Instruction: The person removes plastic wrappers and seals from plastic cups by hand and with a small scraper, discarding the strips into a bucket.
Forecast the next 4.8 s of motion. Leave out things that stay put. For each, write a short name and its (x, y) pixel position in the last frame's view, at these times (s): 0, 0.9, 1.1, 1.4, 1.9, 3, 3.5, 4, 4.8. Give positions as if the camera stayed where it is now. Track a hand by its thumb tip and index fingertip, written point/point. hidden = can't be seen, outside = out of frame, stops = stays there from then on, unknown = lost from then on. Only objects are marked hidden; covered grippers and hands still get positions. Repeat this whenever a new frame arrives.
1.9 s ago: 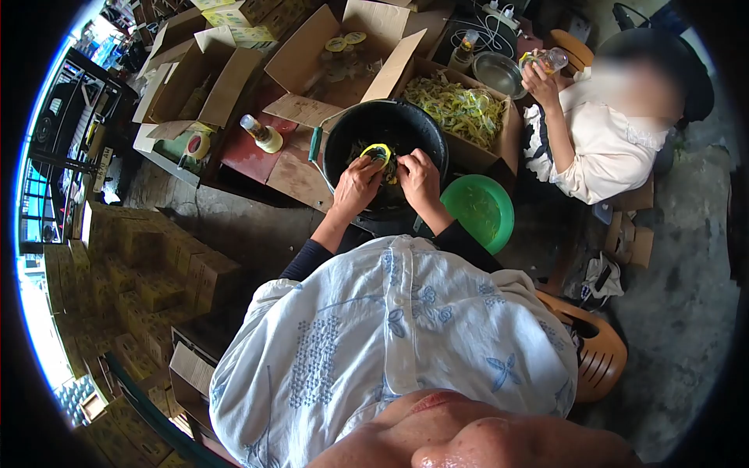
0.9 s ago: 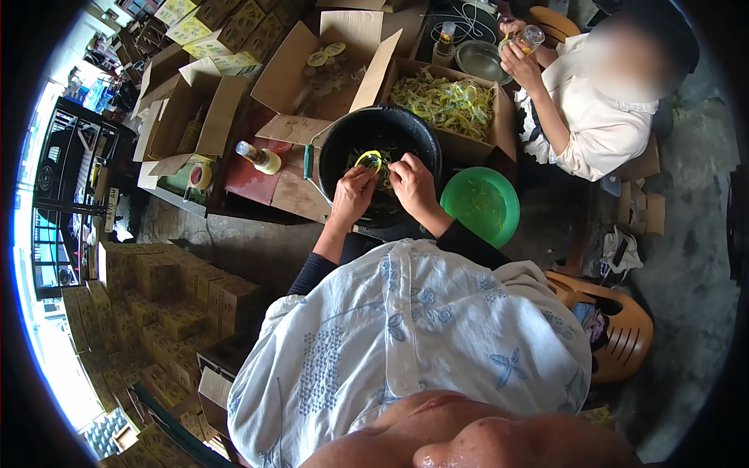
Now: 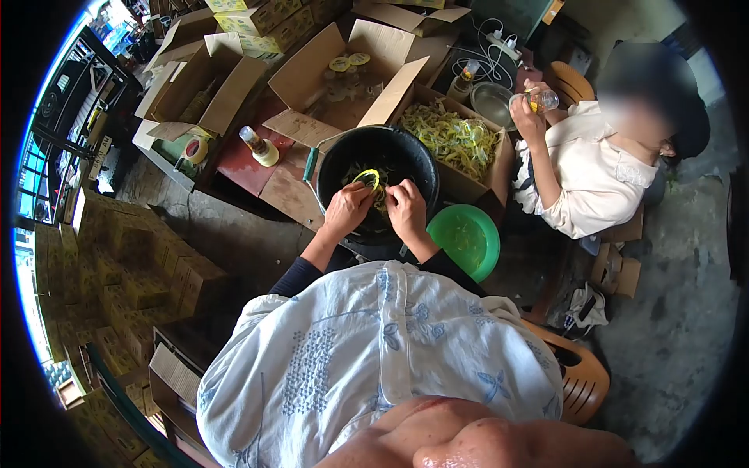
clear plastic cup with yellow rim: (367, 185) (376, 194) (381, 195) (368, 185) (374, 190) (378, 193) (388, 195) (371, 168) (379, 146)
small metal scraper blade: (385, 187) (389, 181) (392, 175) (388, 176) (388, 177) (390, 178) (464, 187) (451, 242) (415, 173)
left hand: (372, 192)/(369, 192) (377, 203)/(381, 197) (377, 206)/(383, 197) (374, 194)/(375, 188) (377, 200)/(380, 193) (374, 204)/(383, 194) (369, 177)/(371, 173) (360, 166)/(367, 155) (391, 163)/(390, 151)
right hand: (388, 191)/(390, 189) (395, 188)/(396, 186) (397, 184)/(398, 182) (392, 187)/(393, 184) (393, 187)/(395, 184) (395, 188)/(396, 185) (459, 195)/(466, 189) (460, 245)/(460, 242) (422, 182)/(425, 177)

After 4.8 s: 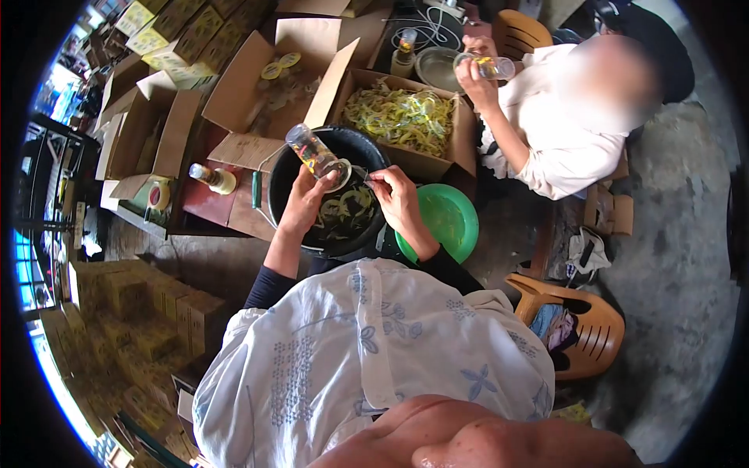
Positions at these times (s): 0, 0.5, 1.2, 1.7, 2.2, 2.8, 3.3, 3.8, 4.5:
clear plastic cup with yellow rim: (316, 156) (316, 161) (315, 192) (312, 192) (304, 189) (302, 191) (302, 183) (304, 178) (328, 204)
small metal scraper blade: (362, 173) (358, 171) (348, 191) (348, 186) (347, 180) (339, 204) (344, 201) (348, 185) (423, 208)
left hand: (332, 171)/(330, 156) (332, 178)/(315, 151) (330, 201)/(307, 186) (328, 203)/(306, 182) (316, 202)/(303, 175) (315, 200)/(305, 181) (314, 190)/(305, 174) (305, 180)/(306, 171) (318, 177)/(323, 167)
right hand: (372, 180)/(374, 175) (370, 180)/(371, 175) (356, 194)/(356, 189) (357, 195)/(358, 189) (358, 192)/(360, 187) (345, 210)/(340, 202) (345, 209)/(344, 201) (351, 187)/(355, 183) (431, 209)/(431, 207)

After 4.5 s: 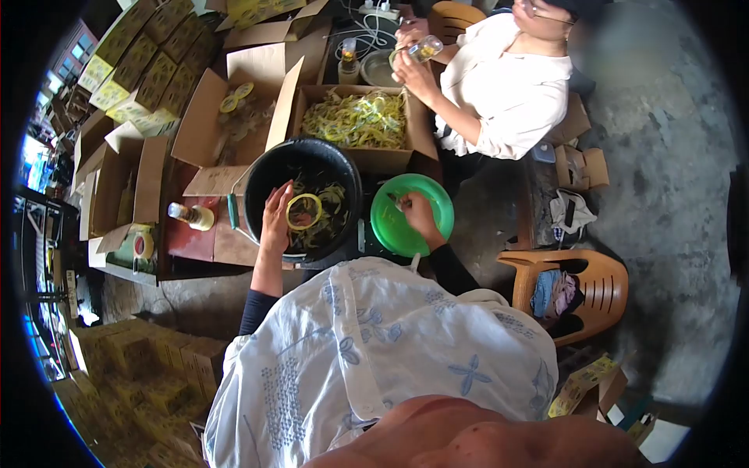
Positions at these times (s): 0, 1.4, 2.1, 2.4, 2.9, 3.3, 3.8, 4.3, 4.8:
clear plastic cup with yellow rim: (302, 212) (298, 193) (305, 195) (303, 195) (299, 211) (296, 200) (306, 206) (306, 206) (302, 195)
small metal scraper blade: (394, 200) (326, 185) (319, 189) (322, 192) (323, 193) (326, 191) (319, 188) (317, 197) (321, 193)
left hand: (287, 187)/(290, 179) (312, 201)/(293, 185) (314, 203)/(297, 185) (313, 203)/(294, 182) (309, 210)/(304, 192) (305, 208)/(281, 173) (301, 207)/(301, 195) (302, 198)/(300, 192) (305, 195)/(305, 187)
right hand: (402, 199)/(401, 197) (338, 187)/(337, 182) (334, 195)/(331, 189) (334, 197)/(337, 196) (333, 197)/(334, 195) (329, 190)/(330, 186) (327, 191)/(328, 187) (324, 201)/(321, 196) (324, 197)/(321, 188)

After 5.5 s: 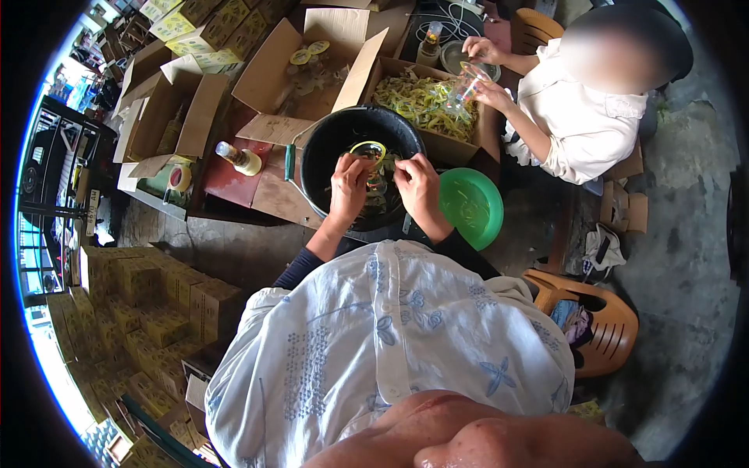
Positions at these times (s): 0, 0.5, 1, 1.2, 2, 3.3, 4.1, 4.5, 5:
clear plastic cup with yellow rim: (369, 164) (384, 170) (368, 161) (375, 160) (368, 151) (382, 154) (375, 138) (362, 132) (354, 133)
small metal scraper blade: (394, 160) (396, 147) (388, 163) (389, 160) (395, 149) (455, 197) (457, 200) (451, 193) (448, 197)
left hand: (367, 168)/(372, 160) (379, 175)/(384, 168) (377, 168)/(373, 162) (383, 170)/(382, 163) (373, 164)/(373, 156) (356, 143)/(358, 149) (366, 155)/(365, 144) (356, 144)/(367, 143) (348, 143)/(358, 138)
right hand: (397, 166)/(399, 161) (399, 156)/(401, 153) (395, 169)/(396, 165) (394, 160)/(395, 155) (398, 158)/(400, 154) (459, 201)/(459, 197) (461, 200)/(461, 197) (457, 199)/(456, 191) (453, 201)/(452, 196)

